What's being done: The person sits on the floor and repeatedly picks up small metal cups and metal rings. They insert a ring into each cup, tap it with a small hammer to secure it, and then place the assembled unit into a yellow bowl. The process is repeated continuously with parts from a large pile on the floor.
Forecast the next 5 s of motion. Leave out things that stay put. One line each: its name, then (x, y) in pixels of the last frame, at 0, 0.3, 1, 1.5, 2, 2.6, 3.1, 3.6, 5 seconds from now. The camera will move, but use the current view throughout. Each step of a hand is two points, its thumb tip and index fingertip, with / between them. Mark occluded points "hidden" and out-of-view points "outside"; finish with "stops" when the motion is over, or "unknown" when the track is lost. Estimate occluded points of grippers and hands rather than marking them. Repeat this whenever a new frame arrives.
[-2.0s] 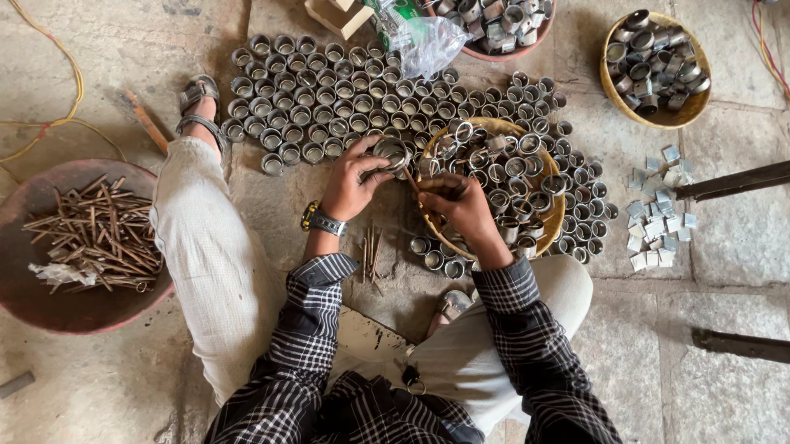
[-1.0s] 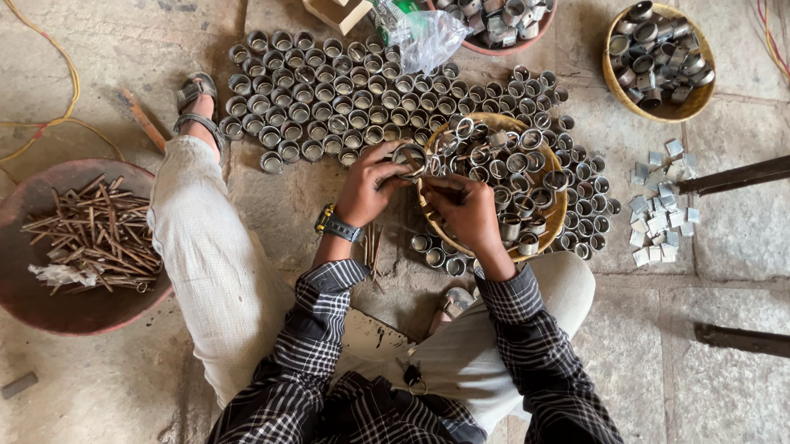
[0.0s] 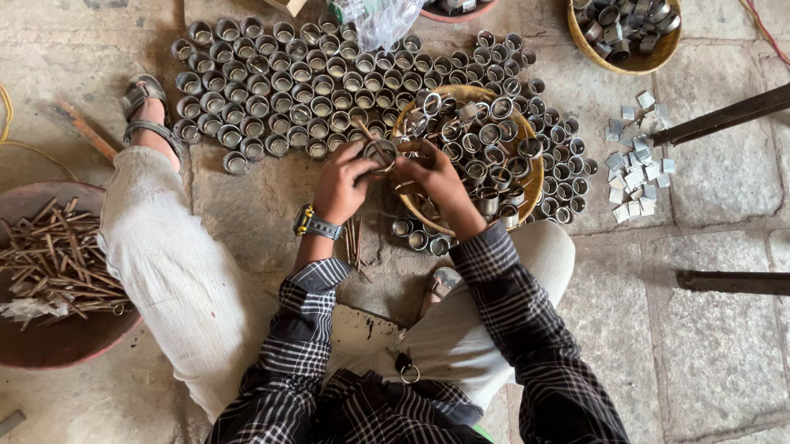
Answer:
small metal cup: (380, 154) (426, 124) hidden hidden hidden hidden hidden hidden hidden
small metal cup: (236, 163) (236, 163) (236, 163) (236, 163) (275, 146) (308, 164) (309, 156) (308, 179) (353, 179)
thin rusty metal rod: hidden hidden hidden hidden hidden (349, 197) (349, 190) (345, 201) (354, 173)
left hand: (369, 174)/(377, 162) (372, 160)/(348, 119) (312, 172)/(300, 167) (261, 185)/(242, 172) (277, 144)/(272, 144) (305, 168)/(301, 153) (320, 172)/(308, 169) (322, 194)/(307, 183) (358, 200)/(351, 191)
right hand: (399, 166)/(399, 153) (436, 129)/(436, 124) (429, 135)/(443, 138) (334, 244)/(343, 242) (344, 247)/(363, 242) (357, 216)/(365, 210) (375, 217)/(372, 204) (372, 215)/(371, 209) (371, 193)/(371, 193)

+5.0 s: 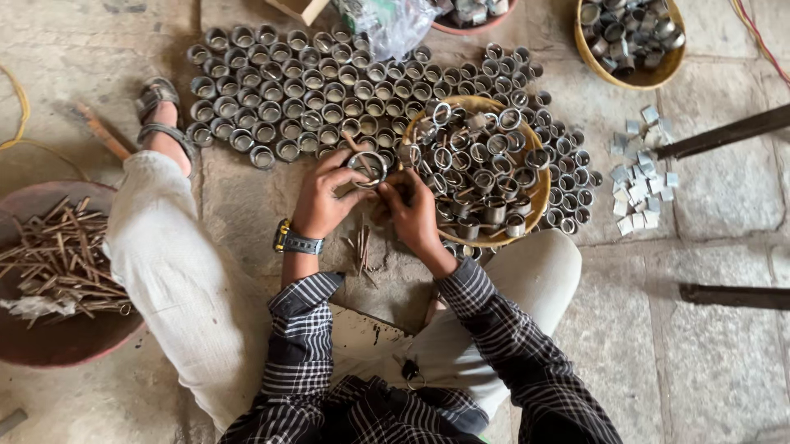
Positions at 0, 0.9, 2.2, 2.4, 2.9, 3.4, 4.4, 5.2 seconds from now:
small metal cup: (367, 169) (513, 131) (474, 106) (471, 104) (470, 107) (475, 88) hidden hidden
small metal cup: (262, 157) (262, 157) (262, 157) (262, 157) (262, 157) (262, 157) (262, 157) (304, 146)
left hand: (370, 191)/(364, 181) (351, 166)/(335, 132) (350, 163)/(338, 136) (349, 165)/(337, 138) (347, 167)/(337, 143) (347, 166)/(338, 147) (269, 185)/(250, 166) (311, 157)/(294, 140)
right hand: (383, 183)/(383, 184) (512, 135)/(526, 125) (475, 118)/(471, 106) (474, 108)/(470, 105) (477, 102)/(472, 101) (479, 89)/(475, 87) (342, 232)/(345, 231) (362, 251)/(369, 245)

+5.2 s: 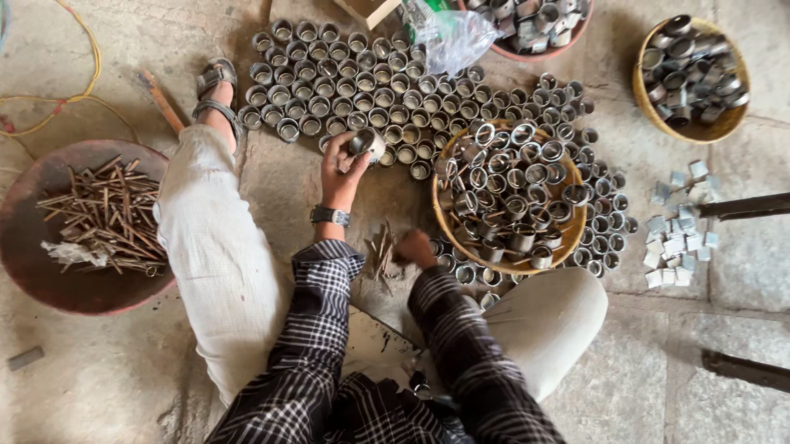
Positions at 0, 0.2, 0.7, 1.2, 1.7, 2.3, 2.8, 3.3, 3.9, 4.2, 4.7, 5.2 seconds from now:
small metal cup: (367, 144) (376, 155) (391, 160) (388, 158) (408, 166) (410, 169) (425, 175) (438, 184) (541, 139) (538, 138) hidden hidden
small metal cup: (370, 157) (370, 157) (370, 157) (370, 157) (370, 157) (370, 157) (370, 157) (370, 157) (370, 157) (370, 157) (370, 157) (361, 170)
thin rusty metal rod: hidden hidden (425, 204) (422, 199) (430, 203) (431, 202) (425, 171) (438, 173) hidden hidden hidden hidden
left hand: (371, 156)/(358, 137) (367, 158)/(367, 147) (391, 177)/(382, 165) (393, 174)/(382, 163) (410, 187)/(400, 172) (414, 191)/(405, 176) (426, 200)/(419, 185) (427, 206)/(430, 190) (416, 176)/(403, 135) (398, 173)/(390, 154) (369, 182)/(352, 157) (364, 181)/(358, 173)
right hand: (394, 253)/(401, 249) (421, 225)/(418, 224) (453, 235)/(443, 220) (448, 230)/(439, 214) (446, 222)/(437, 209) (445, 222)/(437, 208) (443, 215)/(441, 201) (460, 194)/(457, 187) (548, 143)/(558, 131) (543, 143)/(547, 136) (483, 139)/(484, 132) (554, 158)/(559, 151)

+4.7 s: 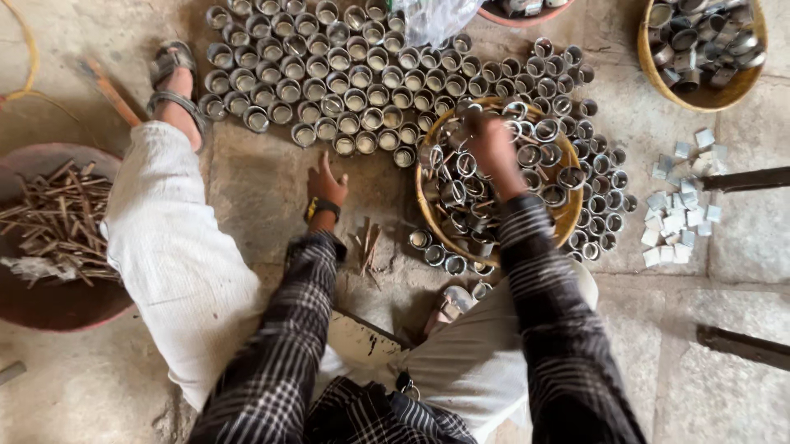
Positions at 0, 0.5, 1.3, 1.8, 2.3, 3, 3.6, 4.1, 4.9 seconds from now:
small metal cup: (344, 144) (338, 165) (338, 157) (342, 166) (350, 187) (361, 172) (365, 178) (398, 196) (413, 200)
thin rusty metal rod: hidden hidden hidden (374, 248) (391, 204) (386, 226) (391, 229) (398, 219) (404, 192)
left hand: (347, 178)/(326, 152) (341, 178)/(334, 169) (350, 158)/(336, 156) (345, 185)/(327, 154) (329, 190)/(339, 181) (364, 197)/(356, 190) (365, 205)/(361, 194) (390, 224)/(390, 216) (401, 229)/(413, 202)
right hand: (465, 131)/(466, 122) (542, 144)/(548, 136) (414, 175)/(410, 166) (361, 257)/(374, 261) (392, 226)/(397, 227) (405, 260)/(399, 251) (412, 255)/(400, 244) (418, 241)/(414, 227) (430, 217)/(431, 200)

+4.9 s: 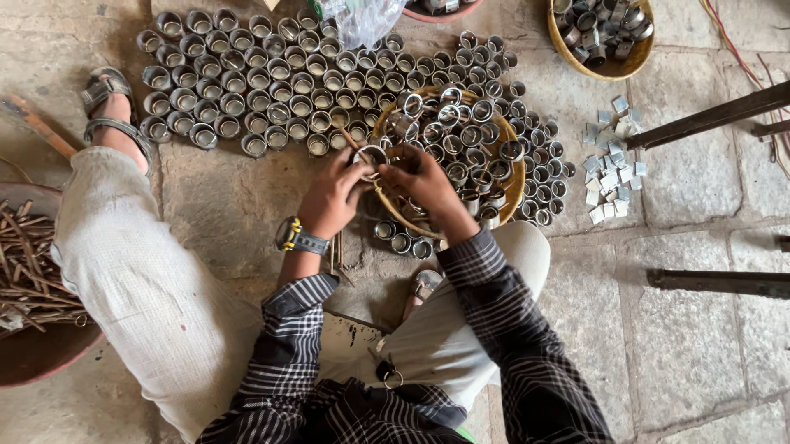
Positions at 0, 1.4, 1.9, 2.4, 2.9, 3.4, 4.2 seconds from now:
small metal cup: (254, 144) (254, 144) (282, 147) (304, 140) (300, 150) (301, 143) (310, 153)
left hand: (362, 188)/(369, 158) (256, 170)/(238, 145) (280, 149)/(271, 142) (300, 158)/(287, 143) (303, 174)/(291, 165) (306, 169)/(288, 158) (314, 178)/(297, 167)
right hand: (386, 168)/(385, 155) (322, 226)/(323, 225) (328, 253)/(345, 246) (330, 247)/(348, 244) (329, 252)/(351, 241) (333, 252)/(354, 243) (334, 235)/(349, 231)

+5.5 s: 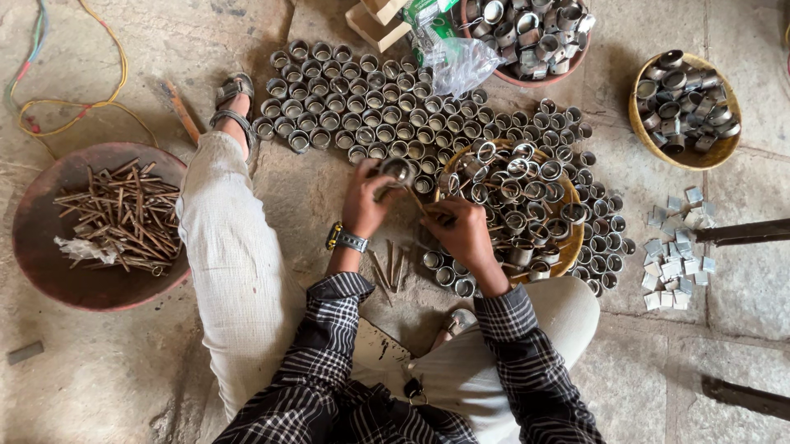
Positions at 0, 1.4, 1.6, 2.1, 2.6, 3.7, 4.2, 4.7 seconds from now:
small metal cup: (396, 173) (544, 196) (575, 215) (564, 207) hidden hidden hidden hidden
small metal cup: (387, 159) (387, 159) (387, 159) (387, 159) (387, 159) (407, 183) (419, 176) (418, 175)
thin rusty metal rod: hidden hidden hidden hidden (388, 252) (416, 222) (438, 208) (443, 210)
left hand: (399, 191)/(393, 178) (437, 204)/(418, 154) (426, 196)/(406, 150) (380, 203)/(367, 189) (378, 196)/(384, 179) (397, 174)/(401, 176) (417, 189)/(414, 179) (421, 194)/(417, 181)
right hand: (426, 220)/(427, 206) (550, 204)/(563, 197) (561, 219)/(582, 226) (550, 199)/(573, 205) (374, 277)/(380, 274) (413, 236)/(417, 241) (450, 233)/(445, 218) (455, 231)/(453, 218)

